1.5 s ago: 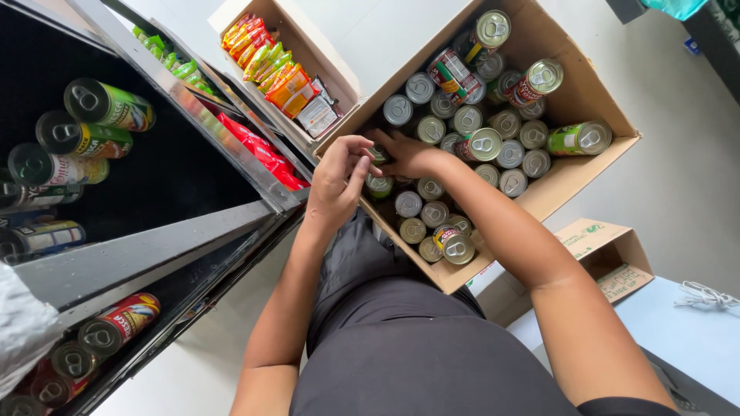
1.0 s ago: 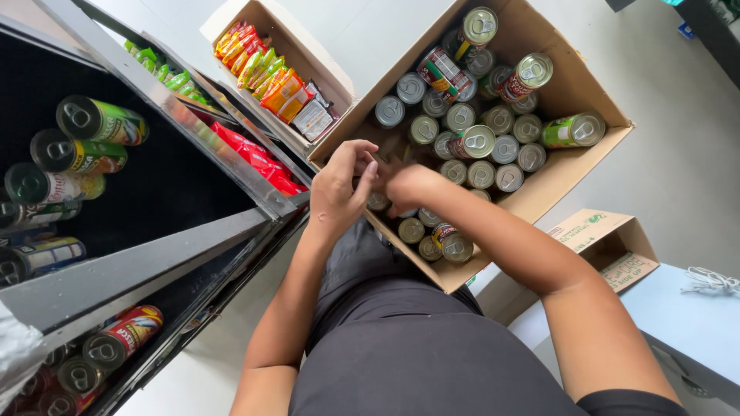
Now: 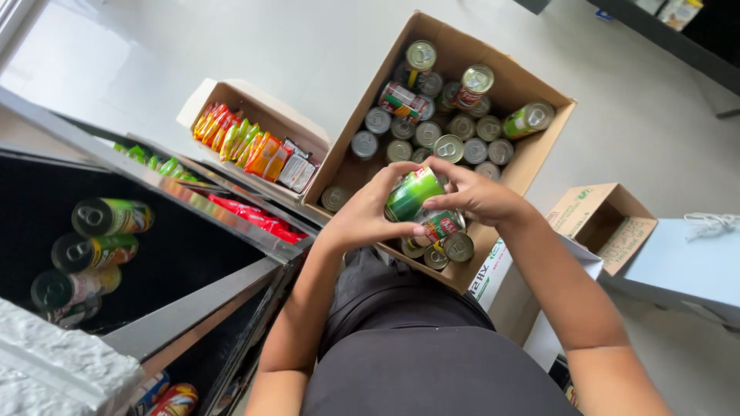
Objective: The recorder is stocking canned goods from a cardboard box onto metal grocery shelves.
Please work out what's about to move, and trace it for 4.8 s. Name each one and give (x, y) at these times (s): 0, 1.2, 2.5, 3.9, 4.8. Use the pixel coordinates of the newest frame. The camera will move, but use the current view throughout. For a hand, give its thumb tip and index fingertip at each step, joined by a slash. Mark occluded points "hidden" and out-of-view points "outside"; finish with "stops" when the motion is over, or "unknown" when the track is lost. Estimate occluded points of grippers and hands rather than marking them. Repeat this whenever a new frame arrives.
green 555 sardine can: (407, 196) (331, 265) outside outside outside
green 555 sardine can: (427, 183) (367, 268) outside outside outside
green and white 555 tuna can: (441, 225) (446, 241) outside hidden hidden
left hand: (422, 228)/(416, 166) (324, 305)/(345, 223) outside outside outside
right hand: (428, 206)/(415, 176) (467, 206)/(446, 214) outside outside outside

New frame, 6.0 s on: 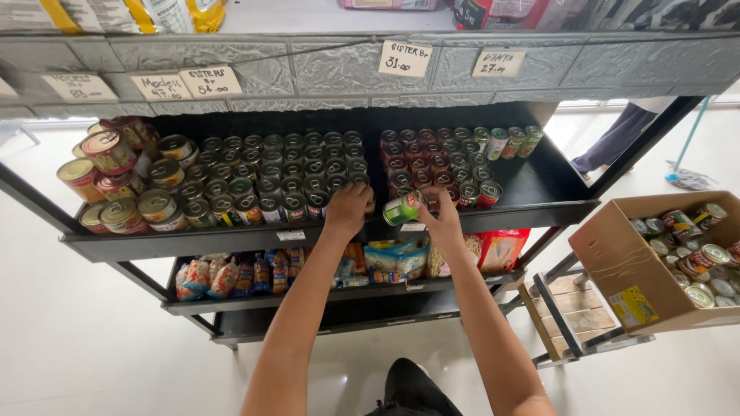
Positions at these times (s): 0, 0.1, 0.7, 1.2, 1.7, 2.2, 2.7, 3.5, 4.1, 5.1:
green 555 sardine can: (404, 208) (404, 206) (385, 166) (365, 127) (371, 134) (377, 142) (377, 142) hidden hidden hidden
left hand: (361, 206)/(367, 195) (356, 207)/(365, 199) (375, 185)/(369, 157) (369, 171)/(354, 153) (374, 168)/(357, 144) (391, 202)/(388, 190) (487, 304)/(492, 293) (656, 287)/(671, 282) (727, 252)/(733, 250) (703, 233)/(710, 231)
right hand: (418, 201)/(422, 191) (418, 200)/(422, 189) (387, 172)/(394, 148) (359, 130)/(374, 113) (348, 130)/(366, 105) (403, 204)/(405, 191) (501, 316)/(497, 307) (726, 329)/(720, 321) (725, 314)/(737, 302) (673, 295)/(660, 276)

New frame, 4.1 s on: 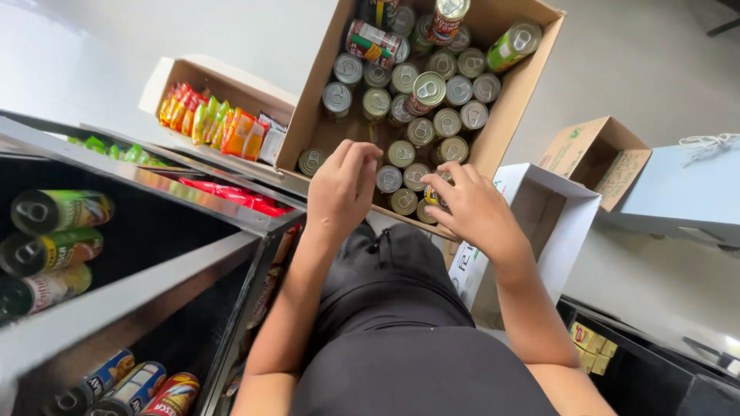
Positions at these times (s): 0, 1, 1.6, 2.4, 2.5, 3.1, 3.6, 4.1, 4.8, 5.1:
green and white 555 tuna can: hidden hidden hidden hidden hidden hidden hidden (516, 118) (509, 160) (474, 165)
red-labelled can with gold lid: (425, 92) (425, 92) (425, 92) (425, 92) (425, 92) (425, 92) (425, 92) (425, 92) (392, 104) (389, 164)
left hand: (367, 158)/(370, 149) (334, 109)/(337, 99) (348, 106)/(348, 96) (360, 186)/(371, 141) (362, 197)/(366, 157) (359, 188)/(369, 147) (354, 184)/(364, 151) (400, 180)/(399, 145) (372, 136)/(391, 112) (382, 207)/(401, 185)
right hand: (429, 210)/(428, 180) (386, 169)/(360, 154) (382, 162)/(366, 158) (423, 181)/(385, 161) (424, 181)/(382, 166) (404, 169)/(387, 171) (409, 176)/(390, 153) (516, 131)/(529, 106) (538, 168)/(532, 145) (492, 171)/(494, 148)

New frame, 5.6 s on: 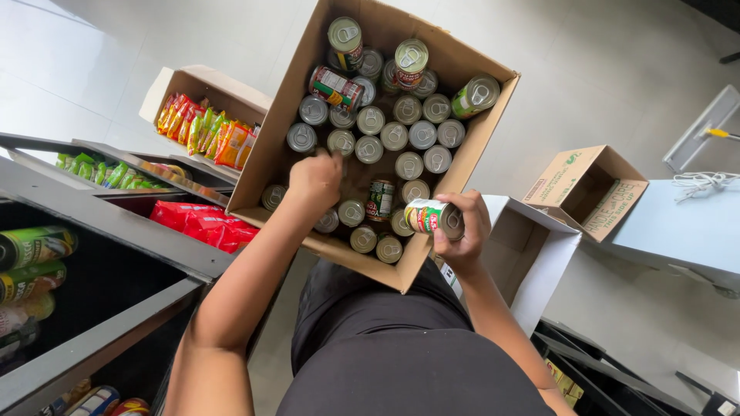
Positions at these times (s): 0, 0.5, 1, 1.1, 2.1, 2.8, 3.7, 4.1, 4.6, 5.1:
green and white 555 tuna can: (434, 217) (428, 219) (427, 220) (427, 221) (435, 205) (429, 209) (430, 213) (423, 219) (406, 246) (377, 303)
red Young's Town can: (409, 64) (409, 64) (409, 64) (409, 64) (409, 64) (418, 137) (364, 198) stops
dark multicoloured can: (346, 43) (346, 43) (346, 43) (346, 43) (346, 43) (346, 43) (405, 122) (320, 221) (290, 303) (278, 344)
left hand: (332, 188)/(332, 163) (386, 212)/(392, 187) (388, 196)/(388, 194) (386, 179)/(387, 180) (386, 229)/(400, 209) (417, 169)/(414, 122) (408, 143)/(404, 102) (326, 241)/(322, 213) (301, 262)/(290, 241) (343, 292)/(330, 286)
right hand: (436, 226)/(445, 199) (428, 227)/(437, 202) (430, 229)/(435, 204) (429, 228)/(435, 203) (424, 206)/(445, 188) (418, 208)/(439, 190) (422, 213)/(439, 196) (412, 219)/(431, 199) (433, 230)/(421, 199) (394, 305)/(379, 247)

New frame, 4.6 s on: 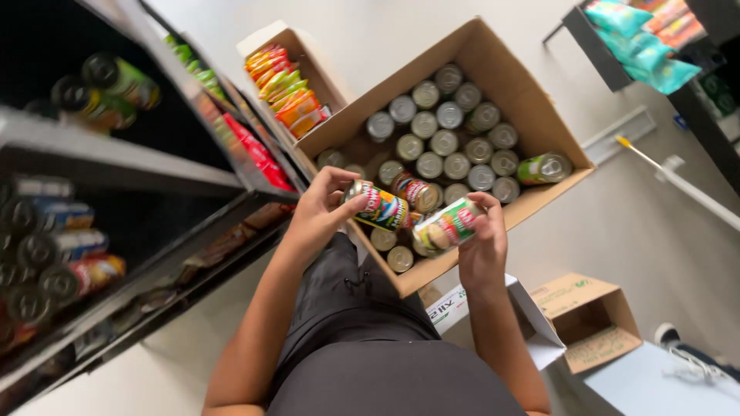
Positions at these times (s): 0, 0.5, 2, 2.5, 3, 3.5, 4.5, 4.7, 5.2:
green and white 555 tuna can: (447, 226) (420, 251) outside outside outside hidden hidden hidden hidden
dark multicoloured can: (378, 206) (363, 211) (408, 207) stops
left hand: (361, 197)/(355, 179) (372, 243)/(366, 232) outside/(54, 404) outside outside outside outside outside outside
right hand: (483, 219)/(474, 196) (450, 249)/(441, 209) outside outside outside outside outside outside outside

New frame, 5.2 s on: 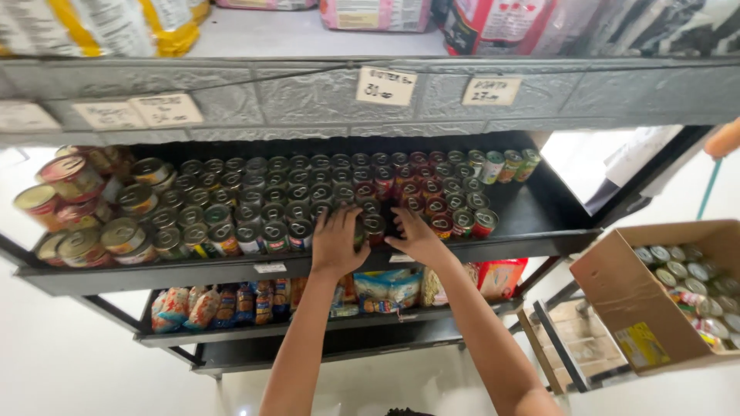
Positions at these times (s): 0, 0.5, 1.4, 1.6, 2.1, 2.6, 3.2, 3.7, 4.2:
red and green Young's Town can: hidden hidden outside outside (728, 354) outside (693, 336) (507, 293) (415, 175)
red Young's Town can: (687, 307) (687, 307) (687, 307) (687, 307) (694, 348) (696, 300) (597, 330) (447, 298) (372, 243)
left hand: (368, 244)/(359, 209) (531, 325)/(533, 312) outside outside (727, 334)/outside outside (676, 308)/(664, 299) (485, 276)/(475, 265) (389, 231)/(373, 217)
right hand: (386, 243)/(392, 211) (556, 342)/(552, 332) outside outside (736, 360)/outside outside (704, 335)/(693, 308) (509, 278)/(503, 264) (411, 175)/(426, 156)

